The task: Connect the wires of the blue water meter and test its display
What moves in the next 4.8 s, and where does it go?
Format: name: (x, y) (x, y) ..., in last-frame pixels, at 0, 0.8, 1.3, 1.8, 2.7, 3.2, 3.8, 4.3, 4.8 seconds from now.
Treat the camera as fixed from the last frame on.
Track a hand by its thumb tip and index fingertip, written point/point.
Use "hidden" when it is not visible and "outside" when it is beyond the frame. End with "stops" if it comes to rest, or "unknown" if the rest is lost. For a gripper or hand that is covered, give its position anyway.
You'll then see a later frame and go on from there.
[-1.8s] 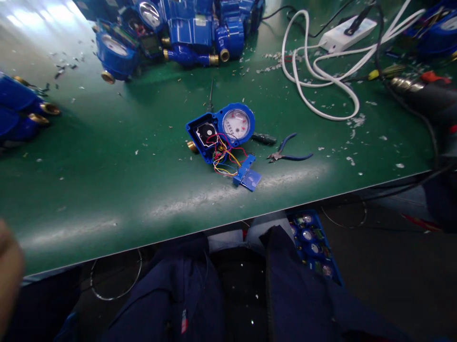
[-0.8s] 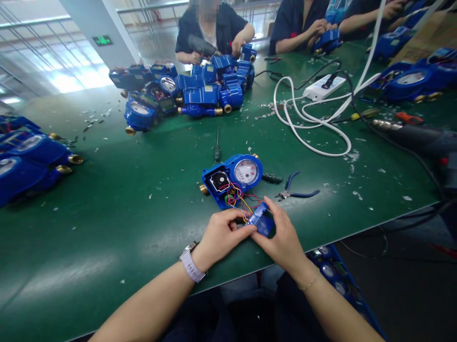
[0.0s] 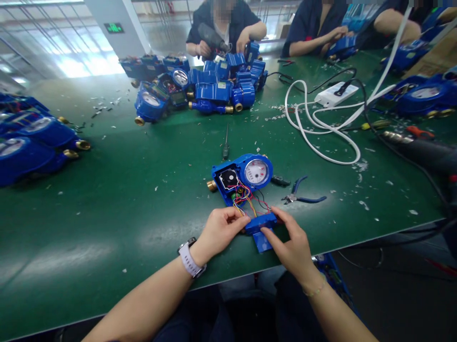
blue display module with wires: (261, 229) (258, 230) (260, 229) (264, 226) (272, 221) (271, 221) (265, 223) (259, 237) (257, 238)
left hand: (252, 218)/(246, 228) (230, 195)/(232, 201) (262, 232)/(263, 211) (243, 209)/(258, 207) (252, 225)/(260, 209) (248, 219)/(255, 218) (254, 226)/(246, 223) (252, 227)/(251, 217) (256, 231)/(259, 220)
right hand: (265, 225)/(270, 208) (271, 226)/(267, 212) (262, 245)/(268, 216) (247, 250)/(276, 208) (262, 237)/(285, 209) (268, 236)/(281, 210) (267, 231)/(271, 212) (264, 238)/(256, 230) (296, 203)/(304, 205)

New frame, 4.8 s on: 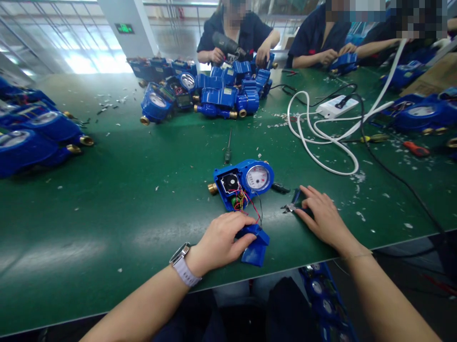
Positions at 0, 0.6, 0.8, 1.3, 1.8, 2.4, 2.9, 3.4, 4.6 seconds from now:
blue display module with wires: (255, 243) (255, 239) (255, 239) (255, 238) stops
blue-handled cutting pliers: (298, 204) (307, 236) (282, 230) (271, 223) (269, 220) stops
left hand: (255, 236)/(258, 225) (248, 226)/(247, 212) (248, 225)/(246, 211) (247, 222)/(250, 213) (246, 220)/(248, 209) stops
right hand: (295, 211)/(302, 212) (300, 237)/(297, 223) (291, 229)/(279, 216) (280, 223)/(271, 211) (279, 219)/(273, 213) (273, 220)/(269, 209) (276, 220)/(270, 214) (276, 221)/(267, 215) (275, 221)/(267, 210)

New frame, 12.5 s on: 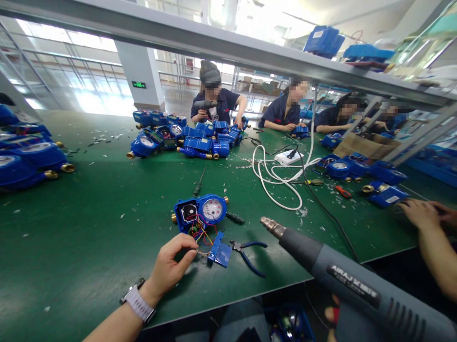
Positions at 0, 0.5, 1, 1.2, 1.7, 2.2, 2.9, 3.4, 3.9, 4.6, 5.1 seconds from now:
blue display module with wires: (220, 251) (221, 251) (217, 256) (217, 259) (214, 260) (212, 261) (213, 261) (214, 258) stops
blue-handled cutting pliers: (246, 252) (246, 252) (246, 252) (246, 252) (250, 253) (239, 251) (235, 251) (237, 252) (235, 248) (232, 249) (237, 251)
dark gray heat gun: hidden (393, 248) (348, 222) stops
left hand: (194, 249)/(196, 251) (217, 260)/(217, 235) (212, 253)/(222, 233) (208, 252)/(218, 232) (205, 251)/(216, 236) (205, 249)/(217, 234) (204, 250)/(215, 235) (205, 247)/(215, 231) (207, 247)/(217, 233) (211, 245)/(215, 235) (211, 244)/(216, 232)

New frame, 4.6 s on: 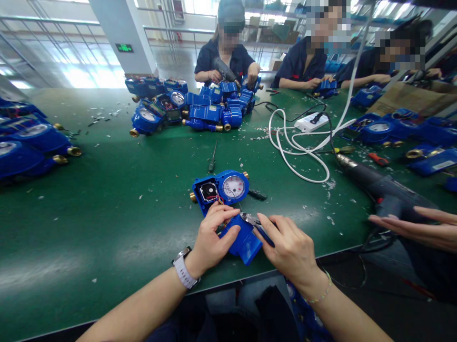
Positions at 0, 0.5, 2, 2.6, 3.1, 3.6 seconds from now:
blue display module with wires: (244, 239) (245, 238) (241, 242) (241, 245) (237, 250) (253, 229)
blue-handled cutting pliers: (260, 227) (267, 229) (312, 214) hidden hidden hidden
left hand: (238, 225)/(241, 214) (238, 224)/(241, 211) (238, 234)/(241, 230) (238, 235)/(236, 232) (235, 229)/(235, 231) (235, 227)/(234, 222)
right hand: (257, 226)/(258, 214) (265, 233)/(264, 214) (305, 213)/(307, 207) (316, 203)/(322, 192) (236, 253)/(236, 225) (253, 239)/(264, 213)

